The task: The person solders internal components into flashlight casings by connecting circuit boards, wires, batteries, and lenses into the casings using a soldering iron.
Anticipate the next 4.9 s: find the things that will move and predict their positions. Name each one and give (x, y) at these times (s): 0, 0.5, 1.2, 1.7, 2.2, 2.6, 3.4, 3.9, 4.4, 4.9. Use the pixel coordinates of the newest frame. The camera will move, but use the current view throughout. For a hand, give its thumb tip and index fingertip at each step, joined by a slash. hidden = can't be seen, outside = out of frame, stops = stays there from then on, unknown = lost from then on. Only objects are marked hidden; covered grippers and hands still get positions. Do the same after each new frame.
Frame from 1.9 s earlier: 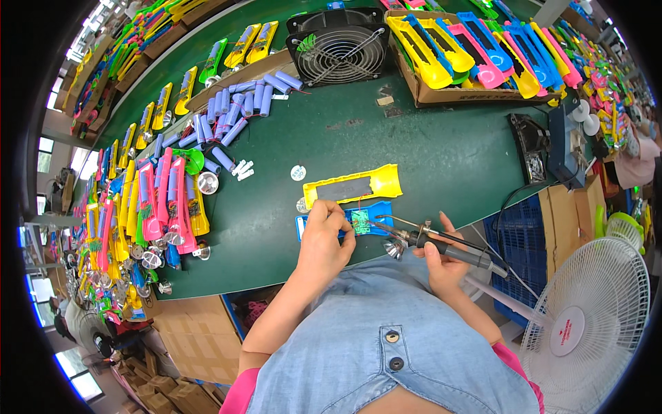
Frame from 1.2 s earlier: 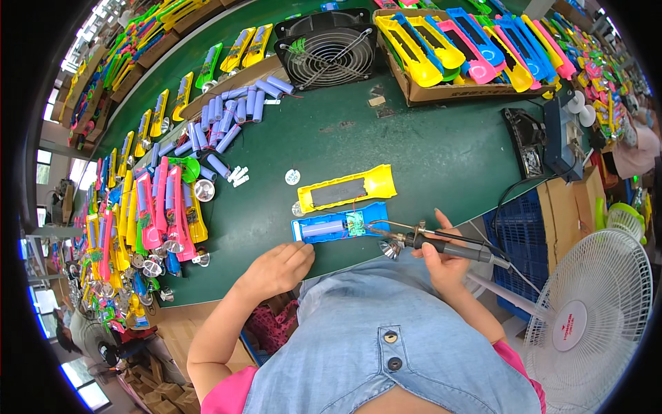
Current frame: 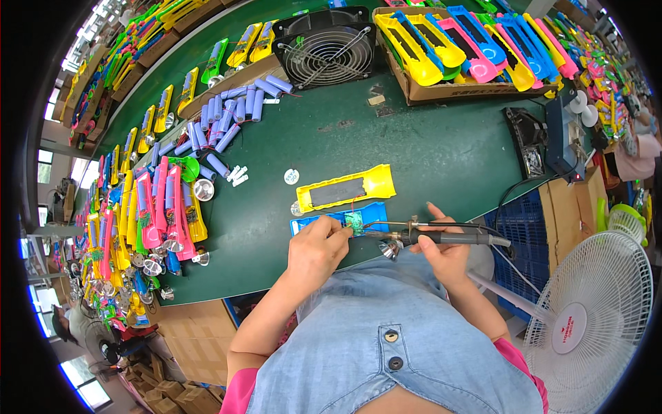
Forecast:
soldering iron: (429, 237) (425, 236) (448, 245) (474, 218) (497, 188) (487, 197) (490, 199) (526, 94) (577, 141) (435, 221)
yellow flashlight cover with solar panel: (344, 189) (344, 189) (344, 189) (340, 191) (338, 176) outside outside outside stops
blue flashlight casing with battery and circuit board: (345, 221) (345, 221) (345, 221) (342, 223) (351, 200) outside stops
green flashlight casing with battery and circuit board: hidden hidden hidden hidden (314, 8) (314, 8) outside (348, 215) (337, 229) (331, 233)
yellow flashlight cover with solar panel: (512, 60) (512, 60) (512, 60) (512, 60) (512, 60) (512, 60) (512, 60) (512, 60) (539, 97) (388, 194)
left hand: (343, 240)/(349, 231) (342, 239)/(349, 231) (344, 241)/(350, 232) (297, 197)/(300, 185) (316, 224)/(290, 204) (300, 2)/outside outside (325, 233)/(332, 191) (330, 229)/(335, 219) (364, 233)/(366, 228)
right hand: (419, 239)/(421, 224) (413, 238)/(418, 226) (432, 244)/(441, 231) (462, 214)/(470, 203) (490, 181)/(495, 171) (481, 188)/(486, 179) (484, 193)/(491, 183) (519, 94)/(530, 73) (571, 124)/(579, 111) (426, 222)/(430, 210)

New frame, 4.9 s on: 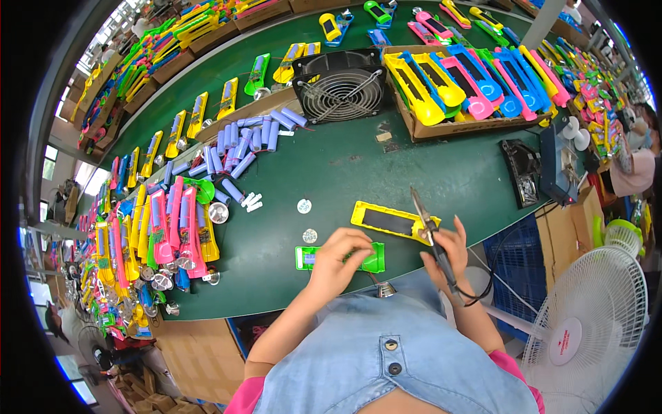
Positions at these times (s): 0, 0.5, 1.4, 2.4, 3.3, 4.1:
soldering iron: (437, 246) (405, 256) (403, 233) (427, 243) (437, 242) (427, 230)
yellow flashlight cover with solar panel: (393, 223) (366, 236) (360, 239) (372, 237) (350, 236) (351, 239)
left hand: (371, 257)/(373, 253) (325, 236)/(326, 234) (329, 237)/(329, 237) (334, 243)/(340, 237) (353, 240)/(355, 238) (353, 243)/(357, 240)
right hand: (428, 247)/(431, 236) (405, 259)/(401, 249) (391, 235)/(390, 229) (408, 255)/(419, 227) (416, 252)/(424, 236) (413, 238)/(413, 227)

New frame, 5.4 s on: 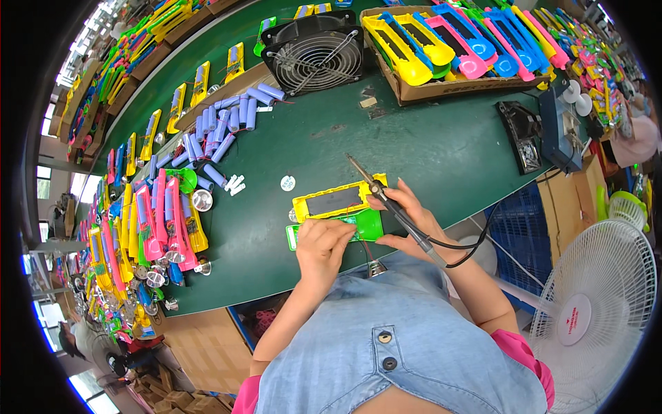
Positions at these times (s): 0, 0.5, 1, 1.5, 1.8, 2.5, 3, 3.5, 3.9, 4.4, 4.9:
soldering iron: (398, 212) (425, 248) (420, 240) (417, 241) (415, 241) (432, 241) (427, 244) (423, 244) (423, 247) (419, 243) (427, 240)
left hand: (350, 235)/(351, 228) (343, 240)/(343, 234) (341, 237)/(339, 234) (342, 237)/(340, 234) (340, 236)/(339, 234) (340, 233)/(339, 231) (301, 272)/(312, 261) (340, 249)/(346, 239) (342, 241)/(344, 238) stops
right hand: (378, 242)/(385, 195) (407, 258)/(411, 242) (413, 239)/(416, 229) (405, 241)/(410, 228) (404, 243)/(408, 230) (416, 245)/(421, 232) (416, 246)/(421, 234) (412, 246)/(417, 234) (410, 250)/(414, 237) (407, 247)/(411, 236) (417, 242)/(420, 230)

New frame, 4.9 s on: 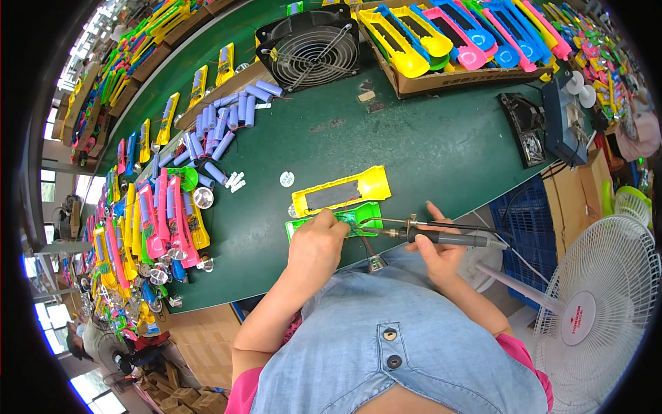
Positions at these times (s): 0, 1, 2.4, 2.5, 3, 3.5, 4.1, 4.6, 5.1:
soldering iron: (426, 236) (420, 238) (470, 214) (479, 213) (491, 177) (479, 184) (483, 183) (460, 94) (472, 121)
green flashlight casing with battery and circuit board: (339, 221) (340, 220) (336, 224) (336, 224) (340, 124) outside outside outside outside
yellow flashlight cover with solar panel: (340, 193) (340, 193) (336, 189) (337, 190) (319, 102) outside outside outside outside
yellow flashlight casing with battery and circuit board: hidden outside outside outside outside outside outside (323, 211) (321, 214)
yellow flashlight cover with solar panel: (394, 42) (394, 42) (394, 42) (394, 42) (394, 42) (394, 42) (394, 42) (394, 42) (413, 76)
left hand: (341, 234)/(343, 232) (342, 233)/(342, 229) (291, 193)/(296, 178) (290, 207)/(295, 190) (279, 145)/(250, 114) (331, 7)/outside outside (362, 238)/(374, 200) (331, 208)/(333, 205)
right hand: (416, 238)/(420, 225) (408, 239)/(413, 228) (456, 214)/(462, 201) (467, 209)/(476, 197) (484, 169)/(490, 162) (470, 184)/(475, 177) (473, 181)/(481, 172) (424, 98)/(461, 62) (452, 117)/(464, 97)

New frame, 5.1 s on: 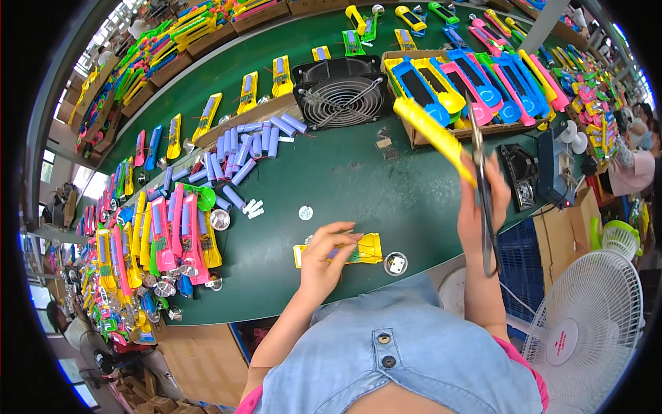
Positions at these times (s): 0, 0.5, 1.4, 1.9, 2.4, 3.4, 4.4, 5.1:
soldering iron: (482, 181) (498, 168) (415, 245) (403, 239) (400, 241) (419, 249) (427, 238) (433, 245)
yellow flashlight casing with battery and circuit board: (339, 250) (350, 254) (341, 274) (341, 274) (341, 274) (333, 270) (339, 268) (339, 268)
yellow flashlight cover with solar panel: (437, 137) (439, 182) stops
blue flashlight cover with solar panel: (420, 91) (420, 91) (366, 245) (357, 246) (356, 246) (367, 245) (353, 244) (352, 243)
left hand: (349, 246)/(352, 243) (335, 236)/(335, 229) (325, 243)/(326, 240) (329, 247)/(329, 246) (329, 246)/(329, 245) (349, 285)/(359, 275) (351, 248)/(352, 247) (352, 247)/(354, 245)
right hand: (465, 175)/(478, 161) (466, 160)/(497, 139) (409, 246)/(411, 237) (392, 241)/(391, 236) (386, 245)/(386, 237) (402, 264)/(412, 235) (416, 242)/(416, 233) (420, 251)/(420, 240)

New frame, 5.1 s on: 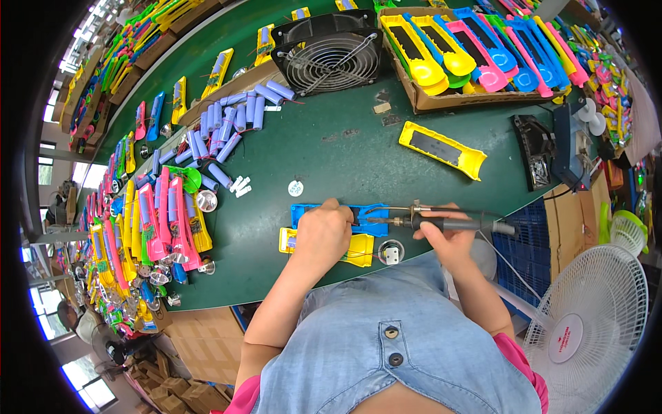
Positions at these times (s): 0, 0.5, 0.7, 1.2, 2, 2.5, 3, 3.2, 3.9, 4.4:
soldering iron: (434, 223) (364, 245) (363, 246) (403, 225) (424, 247) (426, 247) (431, 249) (431, 248) (428, 245) (423, 240)
yellow flashlight casing with battery and circuit board: (331, 245) (331, 245) (331, 245) (339, 229) (341, 228) (340, 227) (341, 226) (336, 229) (339, 227) (340, 225)
blue flashlight cover with solar panel: (345, 218) (339, 216) (337, 216) (340, 199) stops
left hand: (346, 222)/(347, 221) (335, 229)/(337, 221) (331, 233)/(333, 225) (348, 248)/(353, 241) (342, 239)/(339, 238) (341, 237)/(338, 236) (344, 239)/(340, 238) (317, 263)/(329, 257) (340, 244)/(344, 239) (341, 240)/(346, 237)
right hand: (419, 228)/(420, 216) (357, 271)/(360, 226) (356, 272)/(359, 231) (377, 248)/(383, 203) (411, 250)/(416, 235) (410, 248)/(413, 234) (416, 250)/(422, 236) (417, 249)/(423, 235) (419, 247)/(422, 235) (411, 242)/(413, 231)

